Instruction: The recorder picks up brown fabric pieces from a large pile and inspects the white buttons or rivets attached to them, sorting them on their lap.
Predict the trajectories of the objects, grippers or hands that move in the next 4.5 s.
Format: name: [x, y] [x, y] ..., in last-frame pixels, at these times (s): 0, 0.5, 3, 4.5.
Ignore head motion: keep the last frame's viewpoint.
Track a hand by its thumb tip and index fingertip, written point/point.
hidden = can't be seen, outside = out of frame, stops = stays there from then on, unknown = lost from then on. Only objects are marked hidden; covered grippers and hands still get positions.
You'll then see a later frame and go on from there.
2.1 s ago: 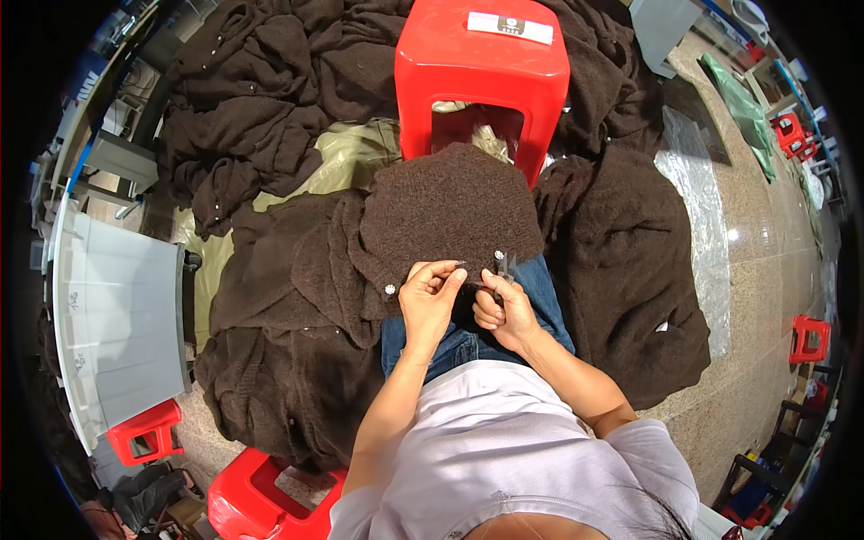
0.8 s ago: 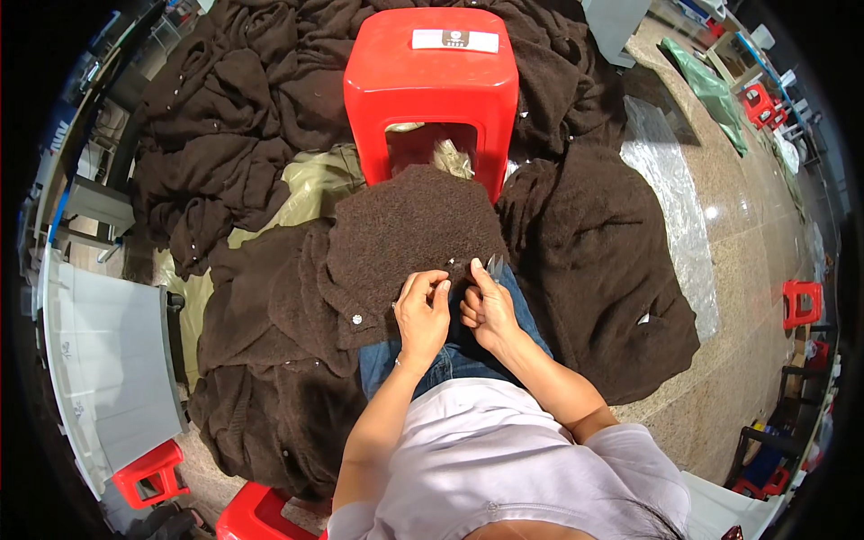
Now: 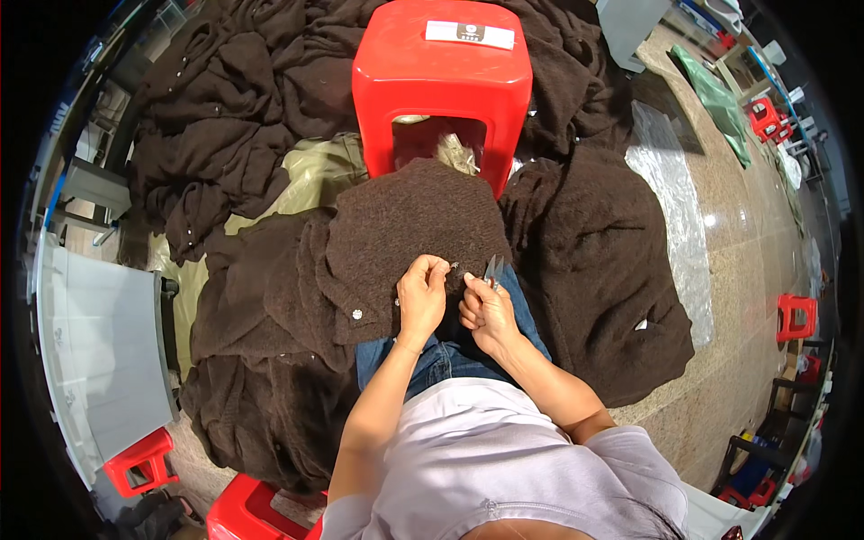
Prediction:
small metal thread snips: [493, 275] [520, 302] hidden [360, 352]
brown knit cardigan with white buttons: [414, 235] [412, 242] [793, 261] [578, 282]
brown knit cardigan with white buttons: [261, 294] [261, 294] hidden [253, 337]
left hand: [440, 261]/[443, 268] [323, 291]/[325, 281] unknown
right hand: [469, 273]/[482, 297] [495, 294]/[474, 297] unknown

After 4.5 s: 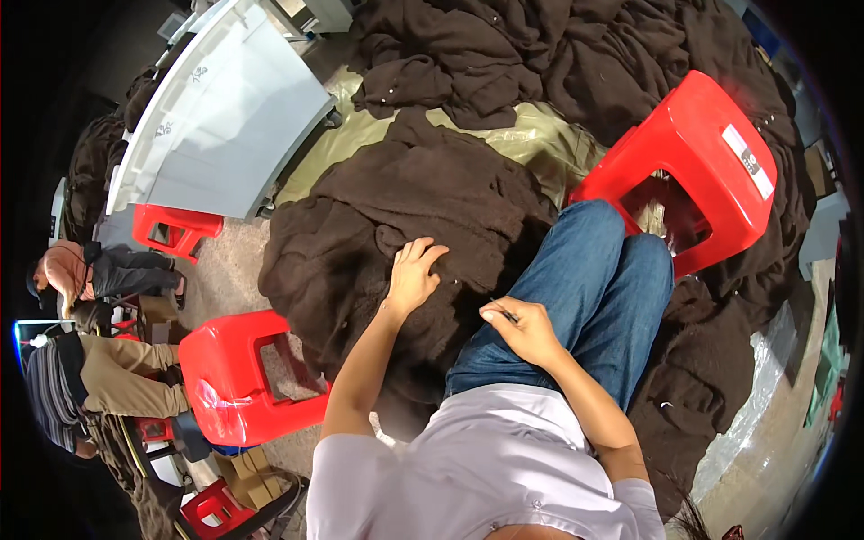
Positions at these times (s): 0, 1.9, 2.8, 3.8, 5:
small metal thread snips: [509, 317] [808, 250] hidden hidden [556, 324]
brown knit cardigan with white buttons: [412, 223] hidden [686, 150] [615, 280] [616, 279]
right hand: [491, 314]/[488, 310] [787, 200]/[795, 195] [818, 244]/[828, 230] [602, 364]/[600, 353] [543, 321]/[547, 309]

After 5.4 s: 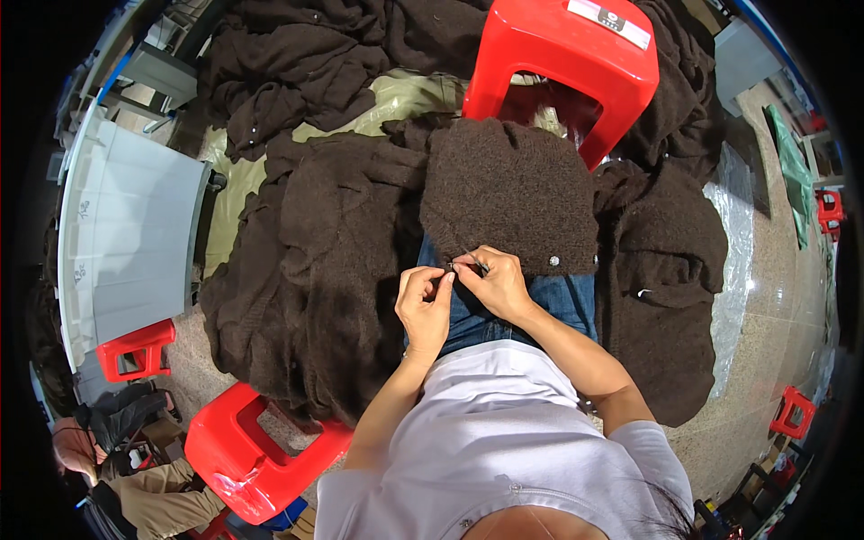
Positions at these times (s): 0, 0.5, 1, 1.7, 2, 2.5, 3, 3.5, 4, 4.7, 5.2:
small metal thread snips: [477, 266] [479, 258] [479, 256] [472, 266] [469, 270] [464, 278] [494, 256] [572, 259] [532, 274] [540, 275] [480, 285]
left hand: [449, 276]/[440, 266] [449, 275]/[443, 264] [442, 274]/[441, 273] [436, 276]/[439, 275] [438, 275]/[439, 276] [443, 275]/[443, 276] [416, 268]/[418, 267] [478, 277]/[480, 268] [443, 283]/[442, 278] [477, 277]/[482, 267] [454, 269]/[457, 269]
right hand: [461, 267]/[462, 259] [461, 265]/[463, 260] [459, 263]/[462, 262] [463, 275]/[466, 302] [462, 276]/[468, 299] [463, 283]/[474, 281] [500, 258]/[494, 272] [560, 251]/[541, 274] [512, 271]/[506, 276] [525, 270]/[516, 277] [488, 279]/[484, 312]

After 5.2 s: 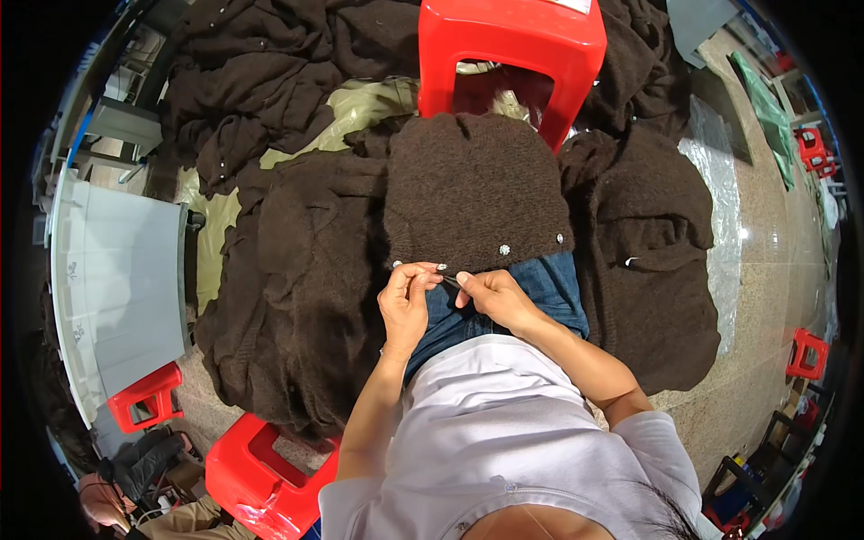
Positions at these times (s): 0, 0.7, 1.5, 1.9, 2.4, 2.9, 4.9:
small metal thread snips: [454, 282] [480, 287] [532, 256] [547, 251] [546, 251] [551, 252] [571, 259]
left hand: [425, 271]/[428, 270] [418, 273]/[421, 285] [493, 260]/[491, 243] [492, 256]/[493, 243] [495, 248]/[495, 245] [471, 236]/[473, 244] [542, 228]/[541, 228]
right hand: [460, 275]/[463, 308] [487, 280]/[486, 311] [517, 255]/[525, 272] [531, 245]/[541, 281] [530, 247]/[535, 278] [536, 250]/[534, 273] [584, 250]/[556, 269]

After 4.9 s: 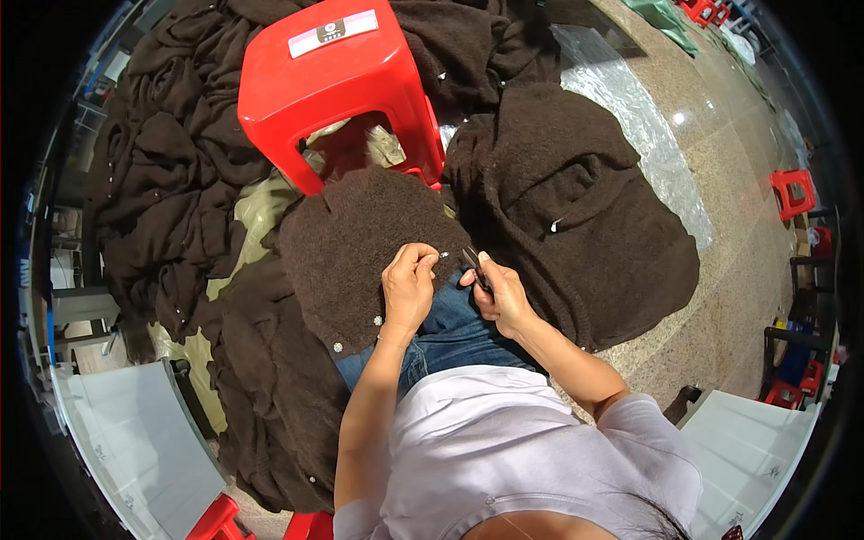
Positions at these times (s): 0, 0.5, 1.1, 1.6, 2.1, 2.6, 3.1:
small metal thread snips: [477, 269] [458, 276] [459, 277] [529, 242] [334, 329] hidden hidden
brown knit cardigan with white buttons: [367, 250] [368, 250] [369, 250] [375, 254] [374, 240] [392, 223] [514, 104]
left hand: [433, 256]/[434, 256] [430, 262]/[427, 263] [438, 269]/[435, 273] [285, 328]/[278, 319] [316, 300]/[301, 278] [286, 279]/[268, 271] [332, 59]/[331, 49]
right hand: [485, 254]/[467, 285] [464, 264]/[462, 298] [465, 263]/[464, 298] [532, 233]/[515, 256] [344, 334]/[322, 302] [713, 207]/[717, 168] unknown

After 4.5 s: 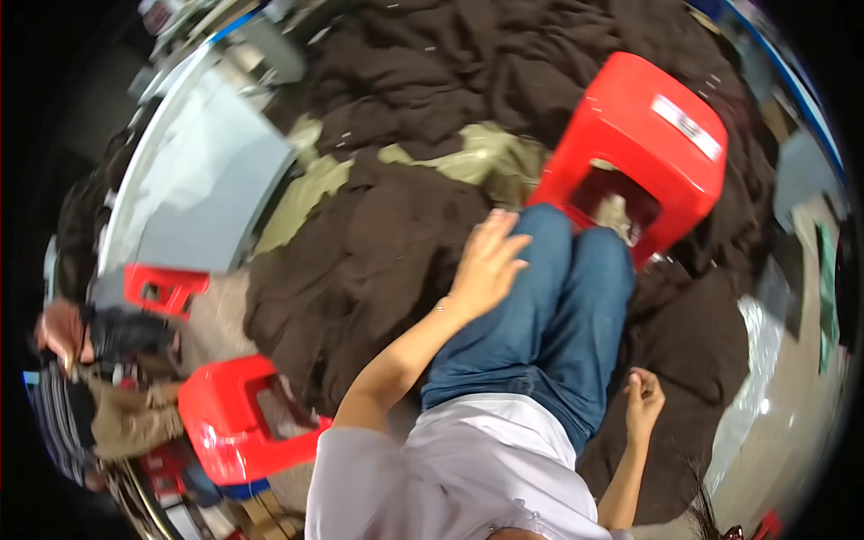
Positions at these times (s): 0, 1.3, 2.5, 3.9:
brown knit cardigan with white buttons: [365, 270] [343, 300] [516, 313] [470, 255]
left hand: [521, 270]/[526, 245] [500, 312]/[497, 312] [442, 234]/[416, 215] [348, 145]/[350, 152]
right hand: [633, 378]/[632, 374] [495, 339]/[496, 325] [767, 364]/[770, 336] [573, 210]/[579, 192]

